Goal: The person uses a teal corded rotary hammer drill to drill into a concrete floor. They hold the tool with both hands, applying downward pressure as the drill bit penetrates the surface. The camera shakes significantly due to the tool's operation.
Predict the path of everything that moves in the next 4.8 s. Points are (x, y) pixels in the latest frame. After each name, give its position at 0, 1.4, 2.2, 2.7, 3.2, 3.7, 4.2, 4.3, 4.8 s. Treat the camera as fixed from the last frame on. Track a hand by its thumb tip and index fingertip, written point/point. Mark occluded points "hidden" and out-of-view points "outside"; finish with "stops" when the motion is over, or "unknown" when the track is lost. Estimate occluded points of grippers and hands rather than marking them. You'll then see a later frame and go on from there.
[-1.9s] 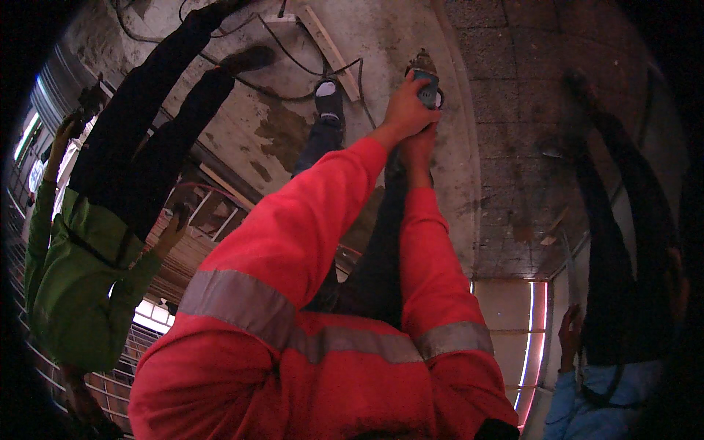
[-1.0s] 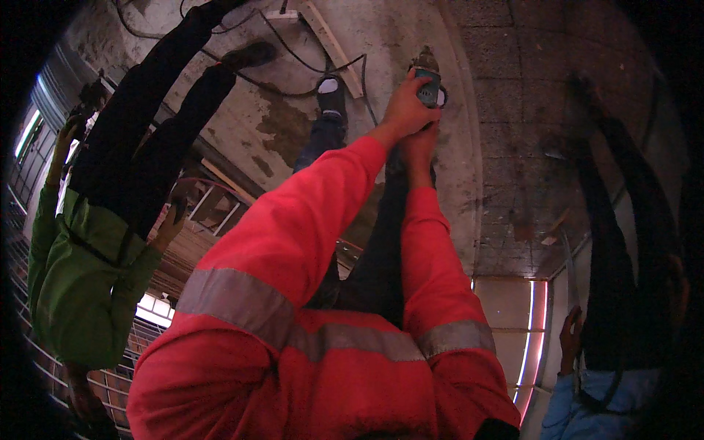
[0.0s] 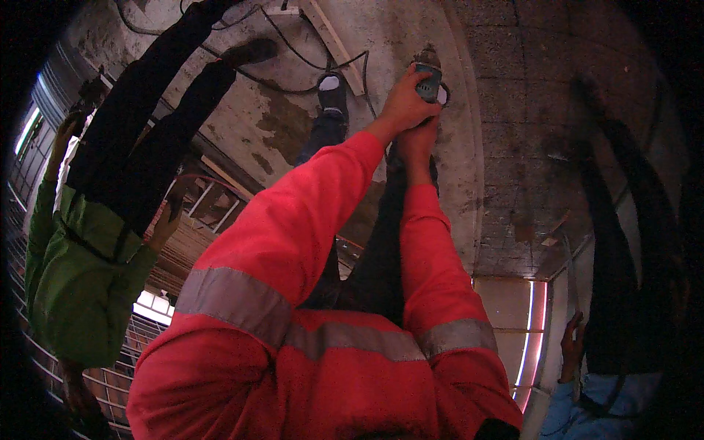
teal corded rotary hammer drill: (427, 79) (427, 77) (427, 83) (438, 90) (427, 82) (435, 91) (433, 85) (433, 88) (431, 93)
left hand: (439, 107)/(429, 74) (439, 104)/(429, 71) (440, 110)/(436, 79) (449, 118)/(449, 92) (442, 115)/(439, 91) (443, 120)/(443, 94) (445, 108)/(445, 81) (445, 112)/(447, 86) (444, 116)/(446, 92)
right hand: (400, 109)/(425, 99) (402, 106)/(425, 97) (400, 113)/(425, 101) (406, 126)/(417, 112) (407, 128)/(423, 114) (406, 127)/(428, 115) (404, 115)/(434, 100) (403, 116)/(433, 102) (400, 124)/(434, 110)

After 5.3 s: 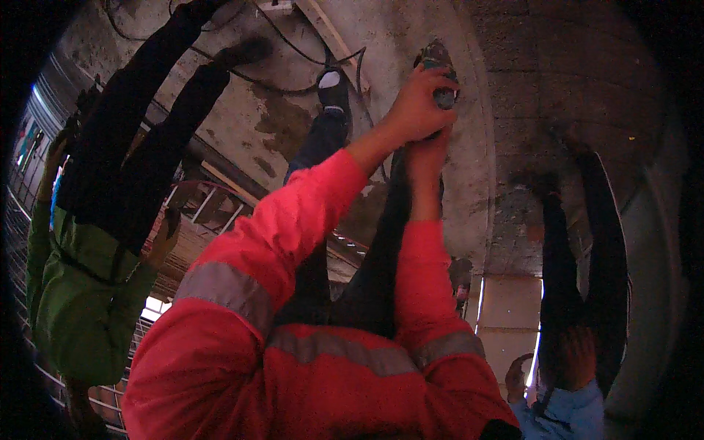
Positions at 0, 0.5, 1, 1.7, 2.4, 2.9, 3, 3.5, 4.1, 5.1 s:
teal corded rotary hammer drill: (439, 84) (437, 89) (437, 105) (441, 102) (435, 85) (438, 74) (438, 72) (438, 70) (436, 99) (431, 88)
left hand: (451, 113)/(451, 83) (450, 118)/(452, 88) (452, 134)/(453, 107) (456, 133)/(463, 109) (453, 113)/(458, 93) (454, 91)/(455, 72) (452, 92)/(454, 73) (453, 88)/(453, 69) (454, 133)/(457, 107) (437, 70)/(440, 67)
right hand: (403, 120)/(436, 104) (398, 121)/(434, 106) (399, 141)/(434, 123) (405, 143)/(443, 126) (408, 114)/(436, 100) (403, 100)/(443, 84) (402, 101)/(443, 85) (405, 97)/(441, 84) (402, 140)/(434, 124) (413, 101)/(409, 97)

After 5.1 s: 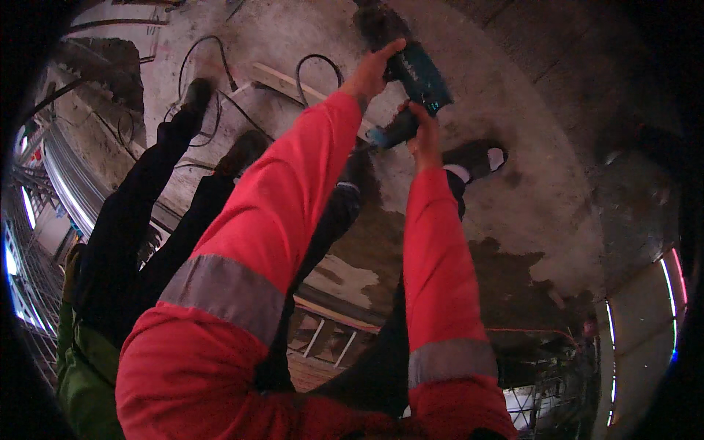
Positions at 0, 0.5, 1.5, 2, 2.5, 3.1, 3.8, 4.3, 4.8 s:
teal corded rotary hammer drill: (411, 68) (418, 128) (499, 335) (567, 286) (576, 259) (576, 256) (584, 249) (583, 256) (582, 248)
left hand: (395, 38)/(401, 38) (406, 98)/(414, 107) (515, 322)/(510, 312) (582, 275)/(575, 274) (580, 233)/(575, 239) (584, 233)/(581, 239) (597, 268)/(577, 241) (600, 266)/(581, 251) (601, 262)/(581, 246)
right hand: (406, 100)/(400, 99) (398, 189)/(398, 170) (467, 370)/(493, 345) (538, 316)/(558, 296) (565, 294)/(581, 272) (563, 290)/(581, 267) (569, 279)/(582, 248) (578, 281)/(588, 255) (581, 263)/(582, 242)

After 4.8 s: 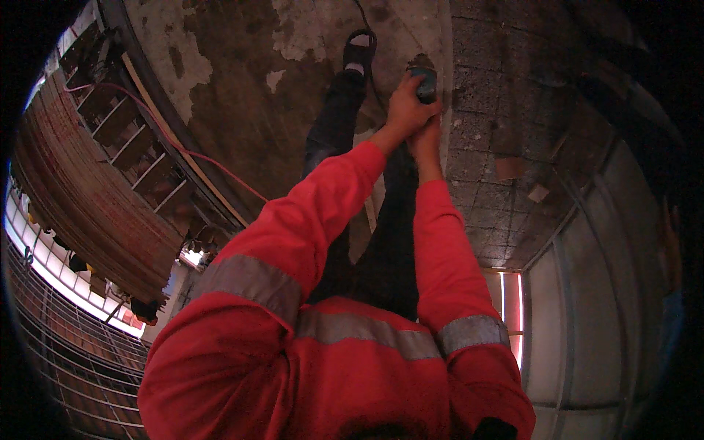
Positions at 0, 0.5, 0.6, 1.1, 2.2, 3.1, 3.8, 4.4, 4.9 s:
teal corded rotary hammer drill: (422, 84) (422, 79) (424, 78) (426, 73) (391, 41) (411, 67) (406, 93) (421, 74) (420, 68)
left hand: (442, 104)/(422, 76) (441, 97)/(415, 69) (443, 98)/(417, 68) (447, 93)/(418, 64) (400, 53)/(391, 29) unknown
right hand: (415, 107)/(426, 94) (408, 109)/(436, 93) (410, 107)/(438, 93) (407, 104)/(435, 94) (368, 60)/(393, 52) (389, 79)/(418, 59) (394, 112)/(421, 88) (405, 99)/(429, 81) (395, 101)/(422, 84)

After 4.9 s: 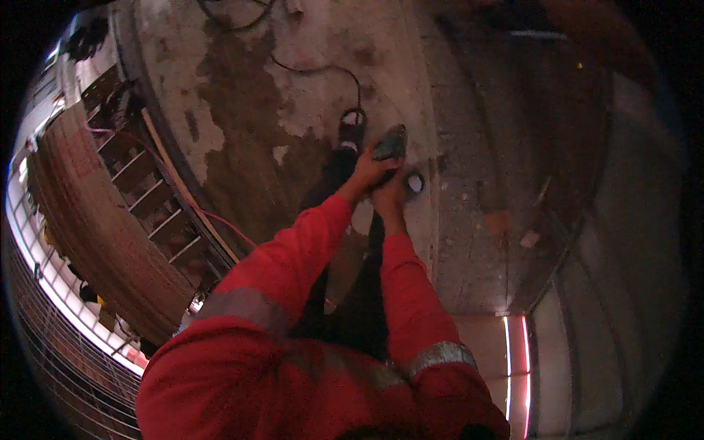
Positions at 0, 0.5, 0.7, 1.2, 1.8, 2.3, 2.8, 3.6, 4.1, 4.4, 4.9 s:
left hand: (399, 170)/(381, 141) (411, 180)/(395, 149) (409, 178)/(393, 147) (410, 180)/(395, 149) (404, 177)/(392, 145) (414, 172)/(401, 141) (411, 177)/(396, 147) stops
right hand: (370, 182)/(393, 162) (379, 187)/(402, 171) (379, 184)/(403, 170) (381, 187)/(407, 171) (376, 180)/(399, 171) (393, 186)/(408, 174) (382, 184)/(397, 174) (379, 181)/(406, 171) stops

